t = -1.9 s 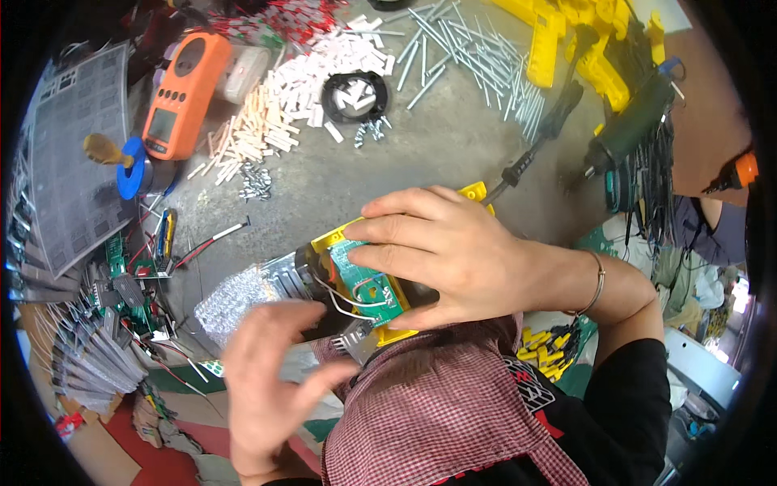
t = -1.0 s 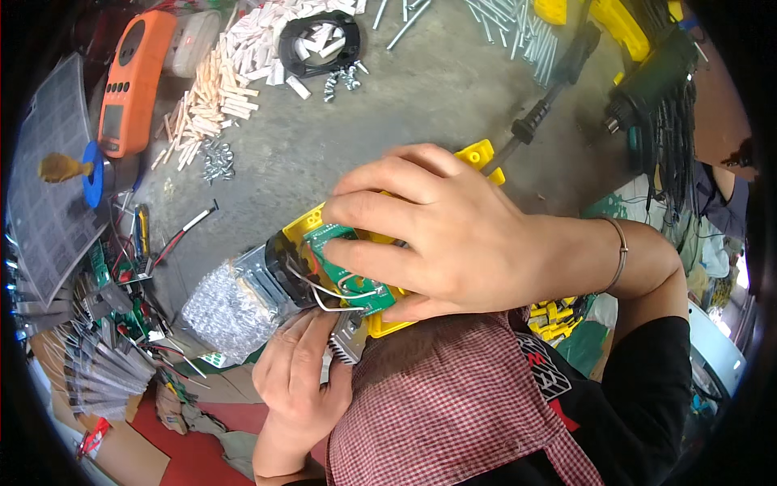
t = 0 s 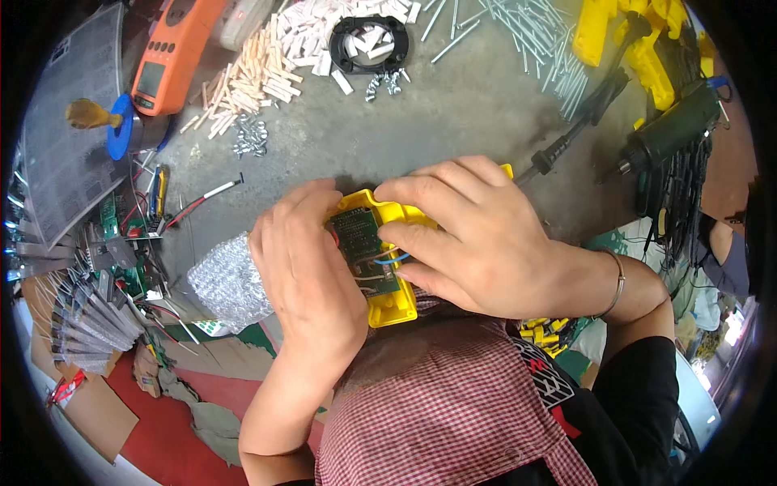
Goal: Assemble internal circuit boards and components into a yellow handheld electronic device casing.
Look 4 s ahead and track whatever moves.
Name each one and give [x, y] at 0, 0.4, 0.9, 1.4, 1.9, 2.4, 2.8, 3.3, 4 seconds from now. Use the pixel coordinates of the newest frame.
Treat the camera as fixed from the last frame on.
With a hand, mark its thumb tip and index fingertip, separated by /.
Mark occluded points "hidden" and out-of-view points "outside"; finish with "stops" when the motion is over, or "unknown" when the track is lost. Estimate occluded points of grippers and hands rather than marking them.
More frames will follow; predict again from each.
yellow welding tool with metal plate: [354, 249] [351, 256] [334, 276] [334, 276] [334, 276] [334, 276] [350, 279] [344, 286] [347, 278]
dark green electric screwdriver: [668, 130] [668, 130] [670, 125] [733, 211] outside [637, 438] [591, 447] [526, 465] [482, 476]
small silver screw: hidden hidden hidden [306, 278] [296, 291] [254, 360] hidden hidden hidden
left hand: [327, 228]/[331, 190] [333, 236]/[329, 188] [236, 154]/[230, 147] [299, 288]/[291, 271] [280, 294]/[293, 271] [303, 322]/[249, 218] [329, 258]/[346, 192] [325, 256]/[317, 178] [352, 263]/[319, 176]
right hand: [413, 270]/[404, 233] [416, 276]/[392, 231] [659, 135]/[694, 125] unknown

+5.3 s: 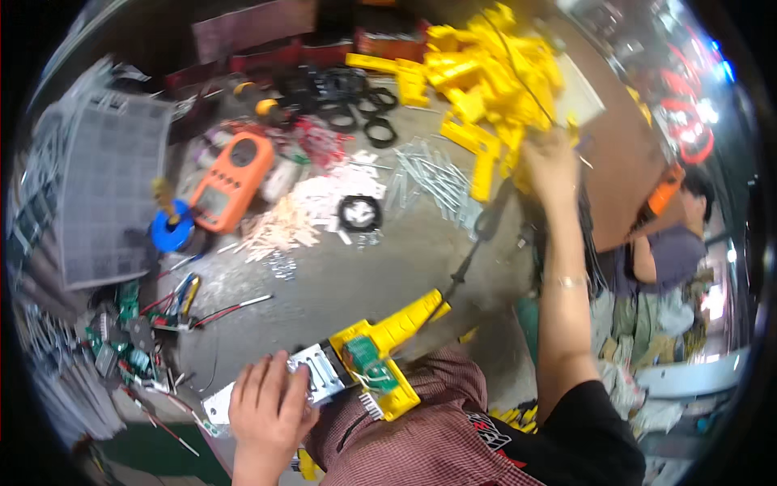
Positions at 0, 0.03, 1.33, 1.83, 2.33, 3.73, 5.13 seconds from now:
yellow welding tool with metal plate: [354, 364] [354, 366] [274, 334] [271, 336] [242, 366] [242, 360] [271, 342]
grey label sheet: [112, 188] [112, 188] [112, 188] [112, 188] [112, 188] hidden [137, 193]
black power cord with plug: [490, 219] [493, 208] [357, 174] [335, 214] [271, 134] stops
left hand: [300, 400]/[296, 368] [302, 405]/[298, 376] [271, 383]/[228, 348] [272, 402]/[229, 371] [169, 438]/[164, 433] [254, 437]/[246, 423] [93, 156]/[88, 136]
right hand: [519, 142]/[534, 140] [530, 134]/[543, 137] [262, 135]/[253, 126] [225, 148]/[217, 135] [313, 378]/[270, 367] [249, 412]/[249, 410] [285, 328]/[284, 294]

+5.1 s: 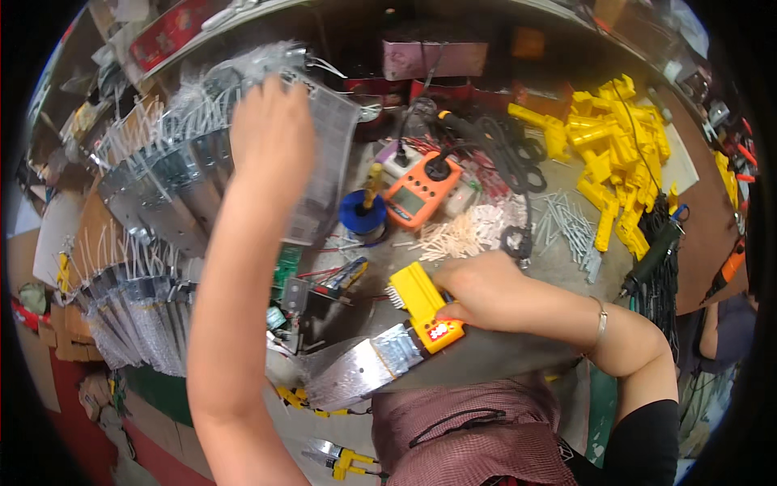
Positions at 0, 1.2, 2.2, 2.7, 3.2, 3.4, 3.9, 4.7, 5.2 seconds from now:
grey label sheet: [318, 164] [245, 152] [279, 327] [281, 329] [242, 283] [228, 214] [252, 197] [273, 212] [273, 212]
small grey display label: hidden hidden hidden hidden [283, 180] [352, 137] [405, 246] [422, 357] [441, 325]
left hand: [292, 114]/[289, 94] [172, 76]/[162, 46] [234, 327]/[227, 294] [237, 322]/[222, 312] [172, 274]/[163, 230] [142, 180]/[127, 161] [187, 188]/[153, 168] [414, 368]/[414, 363] [401, 369]/[396, 357]
right hand: [442, 316]/[448, 287] [434, 321]/[437, 289] [281, 300]/[270, 256] [296, 287]/[273, 263] [309, 181]/[311, 166] [395, 133]/[396, 136] [433, 244]/[434, 245] [451, 345]/[454, 340] [455, 323]/[465, 324]

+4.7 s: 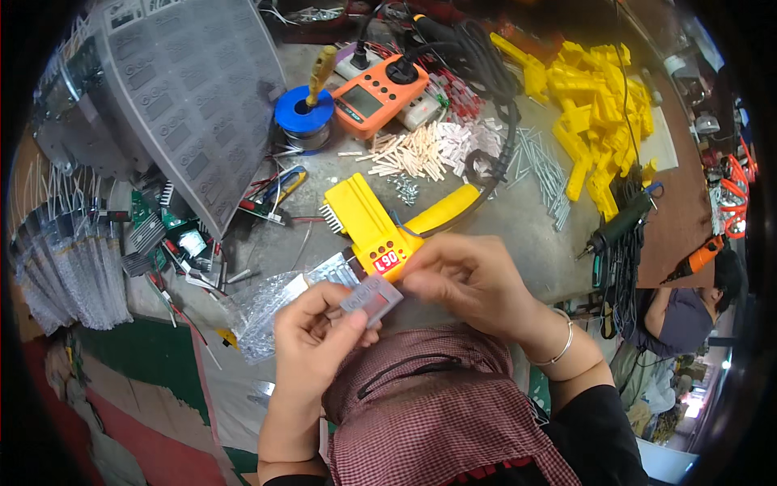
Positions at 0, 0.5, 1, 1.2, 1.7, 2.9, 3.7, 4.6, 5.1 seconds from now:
small grey display label: [371, 299] [394, 260] [388, 261] [387, 261] [387, 263] [385, 263] [378, 266] [374, 261] hidden
black power cord with plug: [483, 63] [483, 63] [483, 63] [483, 63] [483, 63] [483, 63] [483, 63] [507, 102] [575, 227]
left hand: [361, 313]/[361, 306] [344, 312]/[338, 297] [354, 309]/[355, 291] [356, 311]/[357, 291] [375, 313]/[381, 282] [375, 299]/[374, 261] [372, 300]/[373, 260] [342, 306]/[318, 258] [380, 299]/[393, 284]
right hand: [406, 286]/[411, 279] [411, 258]/[423, 261] [404, 252]/[413, 258] [403, 249]/[411, 260] [404, 253]/[413, 255] [467, 248]/[477, 246] [523, 184]/[531, 183] [415, 21]/[412, 13] [610, 178]/[623, 169]

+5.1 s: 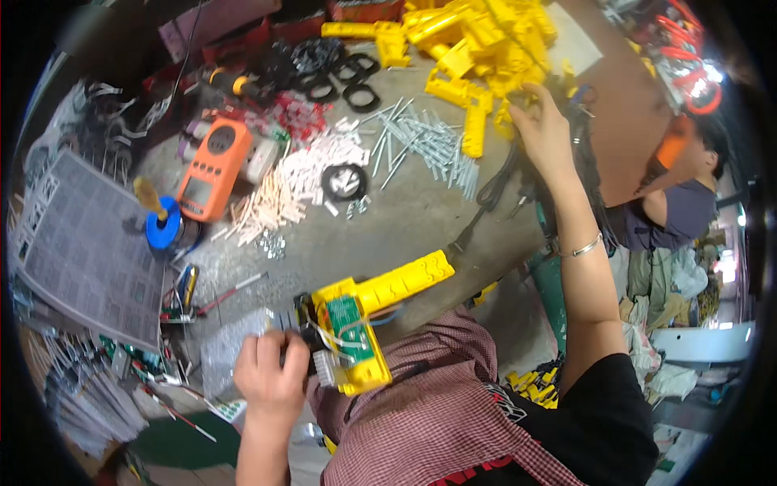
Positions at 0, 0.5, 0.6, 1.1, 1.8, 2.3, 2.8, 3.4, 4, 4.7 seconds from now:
yellow welding tool with metal plate: [338, 328] [331, 324] [329, 325] [319, 325] [319, 323] [305, 332] [329, 322] [333, 312] [326, 303] [330, 301]
black power cord with plug: [495, 188] [495, 188] [495, 188] [495, 188] [495, 188] [495, 188] [495, 188] [493, 208] [492, 199] [475, 206]
left hand: [295, 351]/[294, 337] [355, 376]/[350, 350] [359, 372]/[354, 346] [369, 369]/[359, 350] [368, 370]/[357, 355] [363, 376]/[355, 357] [361, 364]/[354, 348] [351, 344]/[350, 331] [366, 342]/[370, 292] [370, 334]/[375, 299]
right hand: [511, 107]/[526, 88] [365, 300]/[354, 290] [344, 315]/[335, 305] [332, 313]/[330, 301] [346, 330]/[330, 326] [346, 334]/[331, 326] [434, 264]/[397, 249] [445, 285]/[443, 262] [441, 272]/[439, 258] [462, 117]/[458, 106]

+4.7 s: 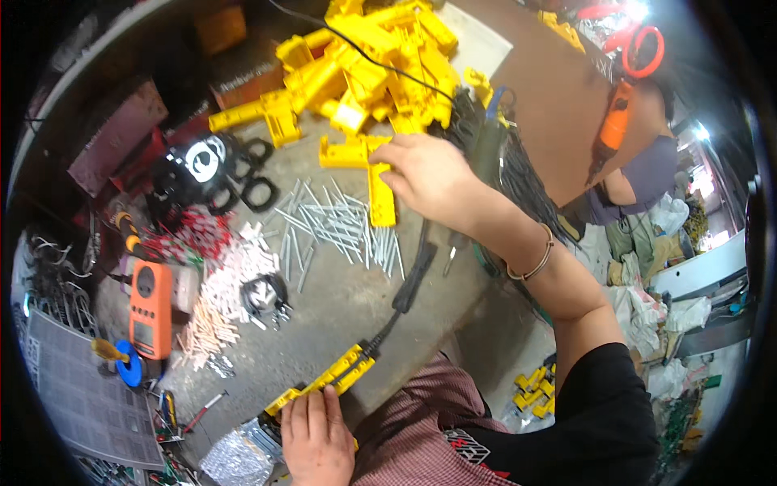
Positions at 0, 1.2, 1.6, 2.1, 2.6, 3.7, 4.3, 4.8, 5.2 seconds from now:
yellow welding tool with metal plate: [291, 401] [285, 408] [287, 405] [289, 408] [292, 420] [285, 401] [298, 401] [303, 409] [299, 410]
yellow plastic casing cover: [261, 115] [330, 214] [447, 251] [425, 353] [326, 417] [319, 386] [317, 399] [319, 412] [319, 412]
left hand: [337, 421]/[331, 392] [352, 416]/[339, 382] [346, 418]/[334, 381] [346, 417]/[333, 382] [339, 466]/[308, 445] [280, 434]/[223, 411] [273, 394]/[265, 381] [275, 405]/[271, 390] [277, 409]/[269, 388]
right hand: [374, 185]/[369, 171] [375, 256]/[351, 228] [395, 306]/[375, 301] [345, 362]/[351, 354] [346, 393]/[310, 380] [302, 448]/[251, 418] [310, 358]/[311, 351] [312, 353]/[338, 349] [363, 258]/[365, 250]

